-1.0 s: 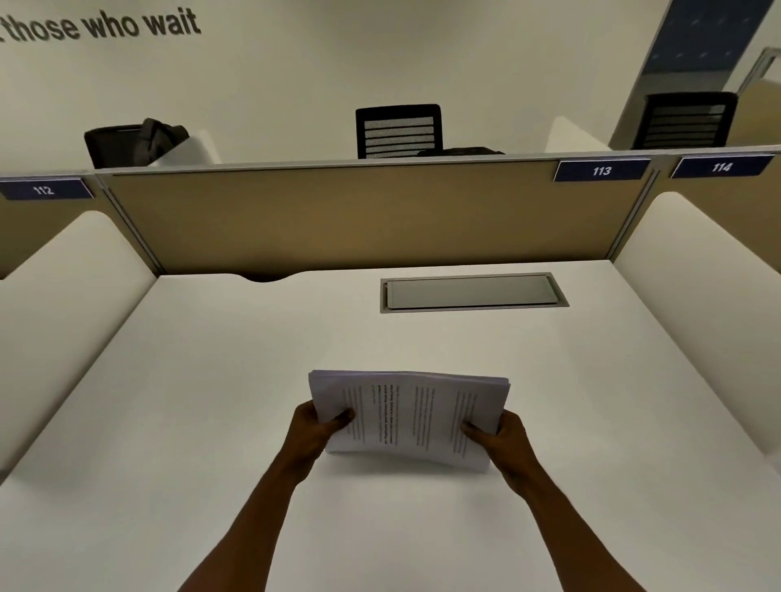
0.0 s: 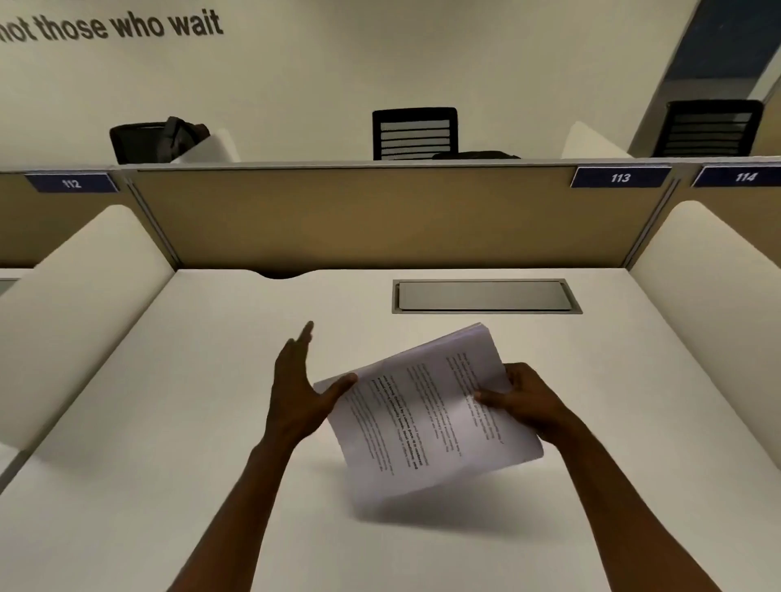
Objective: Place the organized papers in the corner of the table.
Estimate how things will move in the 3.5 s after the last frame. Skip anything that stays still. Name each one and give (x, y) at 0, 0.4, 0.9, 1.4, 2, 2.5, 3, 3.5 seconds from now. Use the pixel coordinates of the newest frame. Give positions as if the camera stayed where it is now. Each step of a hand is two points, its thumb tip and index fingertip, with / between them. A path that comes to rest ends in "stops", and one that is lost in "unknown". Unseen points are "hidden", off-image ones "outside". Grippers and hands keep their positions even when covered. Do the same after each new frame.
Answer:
stack of printed white papers: (427, 415) (383, 424) (302, 401) (278, 436) (183, 335) (175, 295) (182, 300) (184, 305)
left hand: (353, 377)/(309, 325) (325, 403)/(324, 411) (246, 418)/(253, 423) (236, 451)/(216, 418) (146, 330)/(136, 335) (139, 299)/(141, 287) (155, 311)/(142, 290) (156, 306)/(146, 290)
right hand: (475, 395)/(474, 387) (418, 377)/(418, 371) (368, 368)/(352, 364) (319, 408)/(328, 385) (206, 319)/(219, 304) (194, 283)/(203, 273) (203, 293)/(228, 281) (208, 299)/(229, 286)

